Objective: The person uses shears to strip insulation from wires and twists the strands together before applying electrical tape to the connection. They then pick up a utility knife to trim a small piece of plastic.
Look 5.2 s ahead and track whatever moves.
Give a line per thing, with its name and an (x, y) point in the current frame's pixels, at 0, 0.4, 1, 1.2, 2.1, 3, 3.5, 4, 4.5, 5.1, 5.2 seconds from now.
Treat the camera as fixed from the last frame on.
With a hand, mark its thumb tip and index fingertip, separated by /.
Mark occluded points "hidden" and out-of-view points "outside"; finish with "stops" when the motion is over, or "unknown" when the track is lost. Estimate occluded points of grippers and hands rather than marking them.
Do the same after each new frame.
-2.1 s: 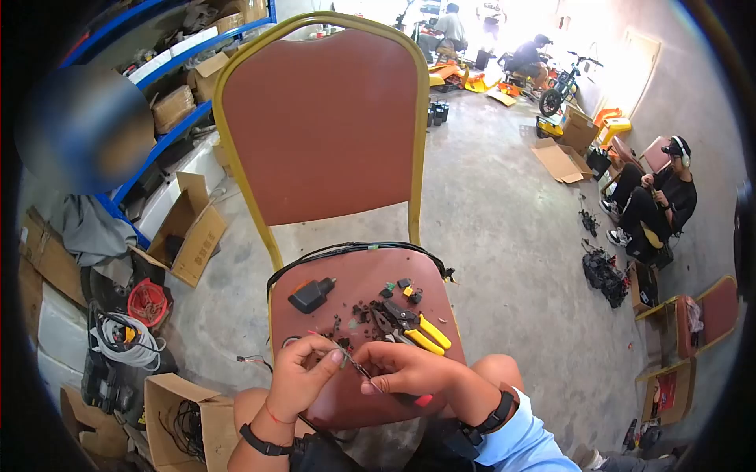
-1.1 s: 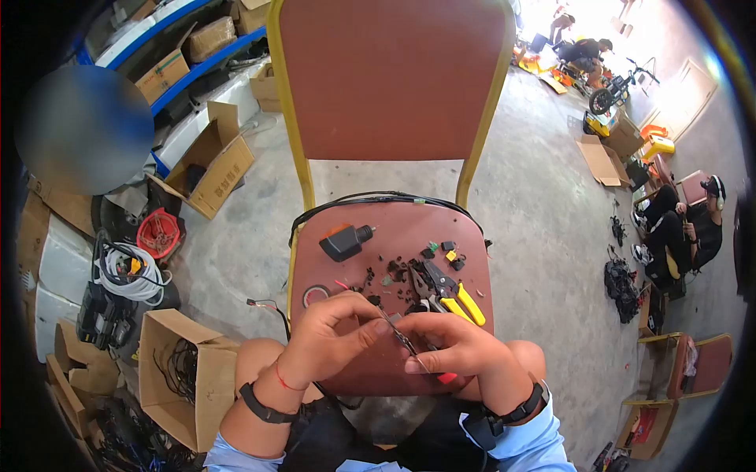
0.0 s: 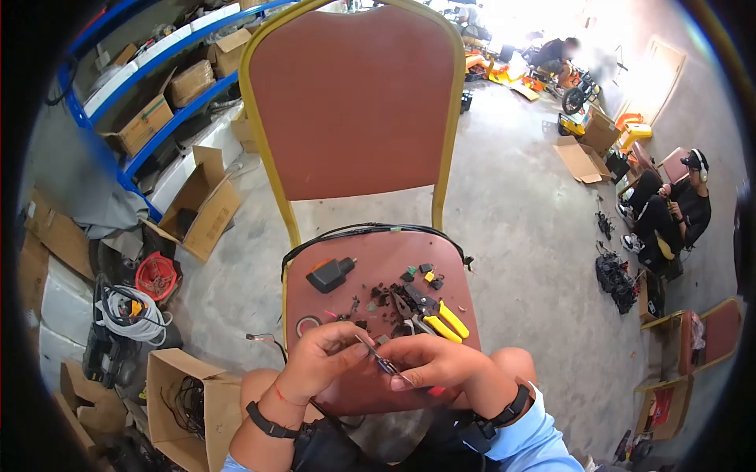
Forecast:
small metal scissors: (383, 362) (380, 363) (379, 363) (378, 362) (380, 360) (383, 353) stops
black cable with thin colored wire ends: (364, 342) (361, 344) (360, 345) (360, 344) (361, 342) (362, 335) (361, 334) (356, 330) stops
left hand: (362, 351)/(370, 341) (363, 354)/(369, 344) (361, 355)/(368, 344) (361, 355)/(369, 342) (360, 351)/(372, 340) (359, 339)/(371, 327) (354, 341)/(370, 329) (354, 332)/(368, 320) (348, 332)/(365, 319) stops

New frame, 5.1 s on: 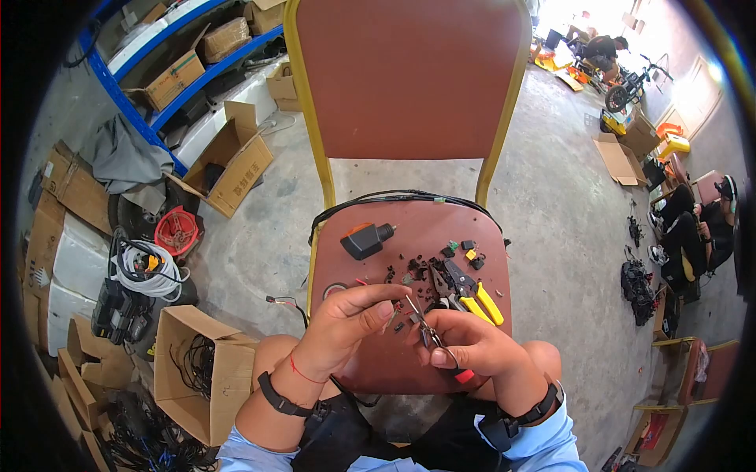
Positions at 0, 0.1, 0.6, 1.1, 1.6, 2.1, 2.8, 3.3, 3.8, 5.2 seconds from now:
small metal scissors: (426, 329) (426, 329) (427, 328) (421, 330) (417, 329) (418, 326) (413, 323) (412, 325) (410, 326) (417, 317)
left hand: (390, 308)/(407, 294) (390, 307)/(406, 294) (388, 306)/(404, 293) (395, 309)/(401, 285) (403, 318)/(402, 279) (399, 312)/(401, 296) (397, 313)/(399, 306) (397, 315)/(398, 311) (395, 314)/(396, 311) (403, 312)/(403, 304)

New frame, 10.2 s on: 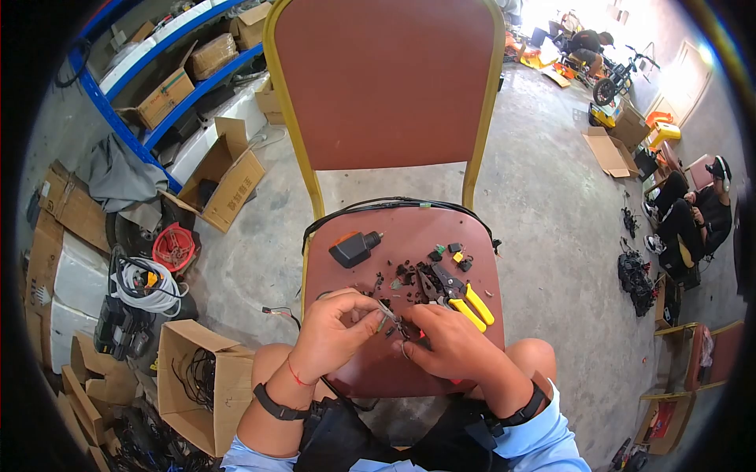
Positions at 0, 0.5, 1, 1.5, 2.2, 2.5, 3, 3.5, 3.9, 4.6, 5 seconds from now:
small metal scissors: (398, 322) (401, 323) (422, 307) (404, 317) (402, 317) (399, 319) (402, 321) (400, 322) (401, 324) (409, 316) (404, 320)
left hand: (380, 317)/(380, 310) (379, 314)/(379, 310) (378, 301)/(378, 293) (378, 304)/(379, 294) (381, 307)/(380, 294) (379, 307)/(379, 301) (383, 311)/(384, 306) (384, 315)/(385, 309) (383, 319)/(384, 311) (385, 312)/(385, 304) (384, 314)/(385, 305)
right hand: (401, 345)/(408, 324) (402, 348)/(414, 331) (411, 324)/(415, 300) (401, 341)/(405, 314) (402, 340)/(407, 317) (399, 342)/(406, 322) (404, 345)/(407, 319) (403, 347)/(410, 324) (404, 350)/(416, 333) (404, 343)/(409, 314) (404, 346)/(408, 316)

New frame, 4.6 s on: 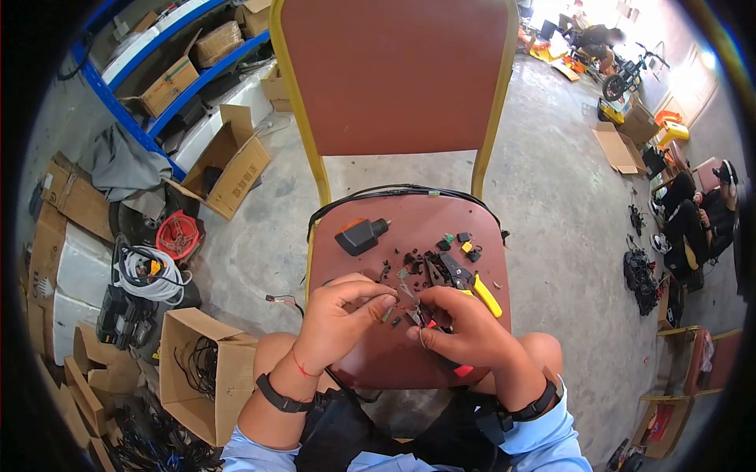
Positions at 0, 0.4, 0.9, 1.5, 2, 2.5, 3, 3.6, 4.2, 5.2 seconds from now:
small metal scissors: (417, 307) (411, 310) (410, 310) (407, 312) (409, 314) (407, 317) (409, 320) (410, 319) (421, 306) (408, 309)
right hand: (411, 334)/(417, 304) (411, 338)/(416, 306) (409, 336)/(414, 312) (406, 338)/(408, 310) (411, 341)/(414, 318) (404, 347)/(409, 318) (406, 348)/(417, 327) (409, 345)/(417, 327) (413, 331)/(413, 302) (408, 340)/(411, 305)

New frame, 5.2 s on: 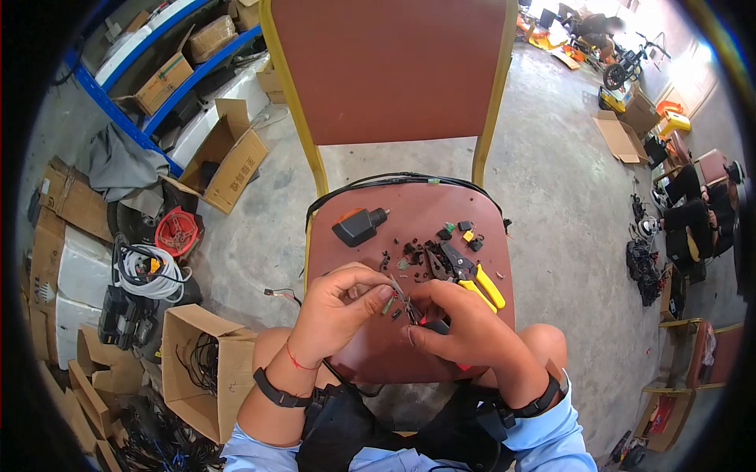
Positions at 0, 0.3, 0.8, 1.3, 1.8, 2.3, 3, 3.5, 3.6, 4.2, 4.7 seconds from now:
right hand: (408, 335)/(411, 298) (409, 339)/(410, 300) (413, 336)/(413, 300) (414, 337)/(417, 308) (411, 334)/(414, 300) (415, 334)/(416, 302) (420, 337)/(419, 312) (415, 336)/(414, 301) stops

